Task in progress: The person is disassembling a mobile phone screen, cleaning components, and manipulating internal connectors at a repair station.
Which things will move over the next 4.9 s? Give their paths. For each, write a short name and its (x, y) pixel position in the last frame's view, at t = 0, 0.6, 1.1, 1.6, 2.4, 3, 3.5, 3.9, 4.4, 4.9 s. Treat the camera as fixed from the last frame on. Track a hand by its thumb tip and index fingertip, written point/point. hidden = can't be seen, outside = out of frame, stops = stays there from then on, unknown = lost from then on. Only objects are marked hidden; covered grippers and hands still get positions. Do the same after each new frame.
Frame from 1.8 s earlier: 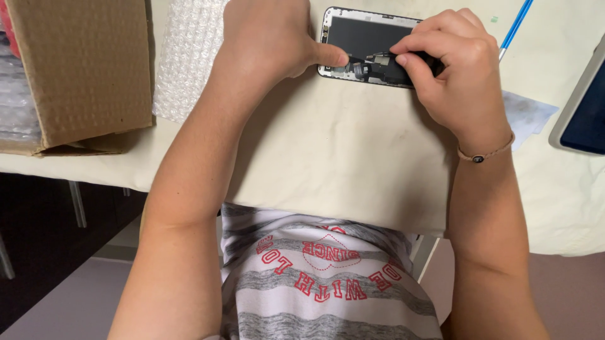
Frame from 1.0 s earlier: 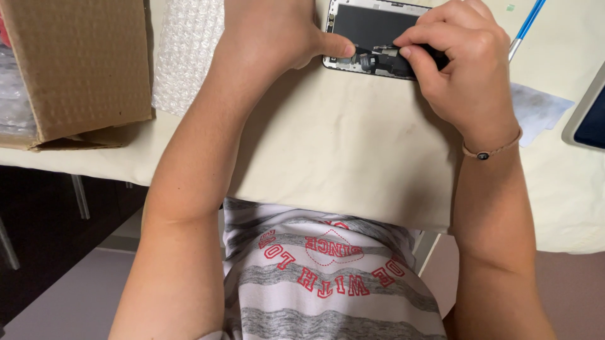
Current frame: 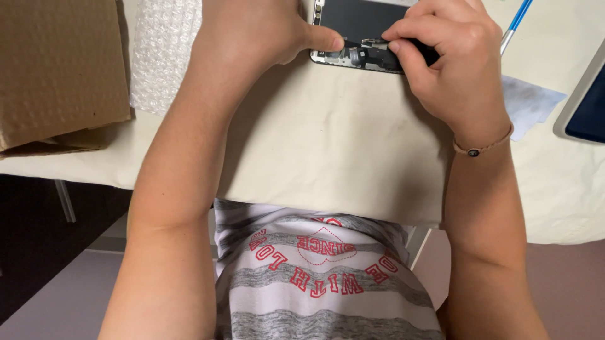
black precision tool with metal tip: (416, 44) (414, 43) (416, 44) (417, 41) (422, 41) (376, 49) (414, 49) (415, 47) (412, 48) (420, 44)
left hand: (344, 43)/(284, 29) (345, 45)/(282, 40) (341, 44)/(278, 34) (344, 43)/(285, 46) (343, 43)/(290, 39) (342, 41)/(293, 31) (342, 43)/(290, 43) (344, 43)/(290, 48) (340, 42)/(286, 27) (343, 40)/(284, 47)
right hand: (397, 35)/(388, 38) (397, 33)/(388, 37) (398, 33)/(386, 34) (400, 35)/(389, 32) (406, 32)/(393, 38) (358, 39)/(352, 35) (401, 39)/(389, 37) (399, 36)/(388, 35) (397, 36)/(386, 38) (405, 27)/(393, 31)

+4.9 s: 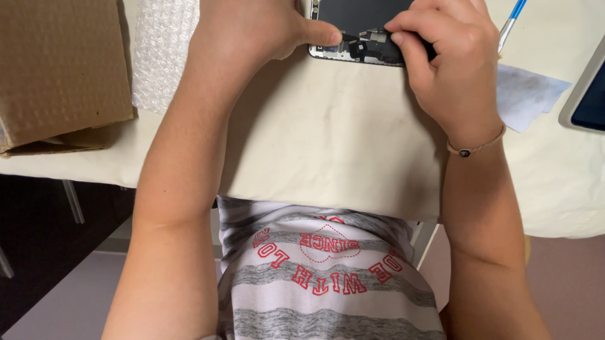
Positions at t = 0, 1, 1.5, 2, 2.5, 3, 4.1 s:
black tweezers: (347, 38) (346, 24) (345, 15) (315, 41) (322, 37) (331, 39) (335, 39)
black precision tool with metal tip: (418, 40) (399, 52) (399, 54) (410, 59) (411, 61) (408, 56) (405, 54)
right hand: (403, 23)/(390, 28) (383, 49)/(377, 40) (382, 50)/(378, 52) (390, 52)/(384, 50) (390, 53)/(383, 49) (392, 53)/(388, 44) (390, 37)/(377, 34)

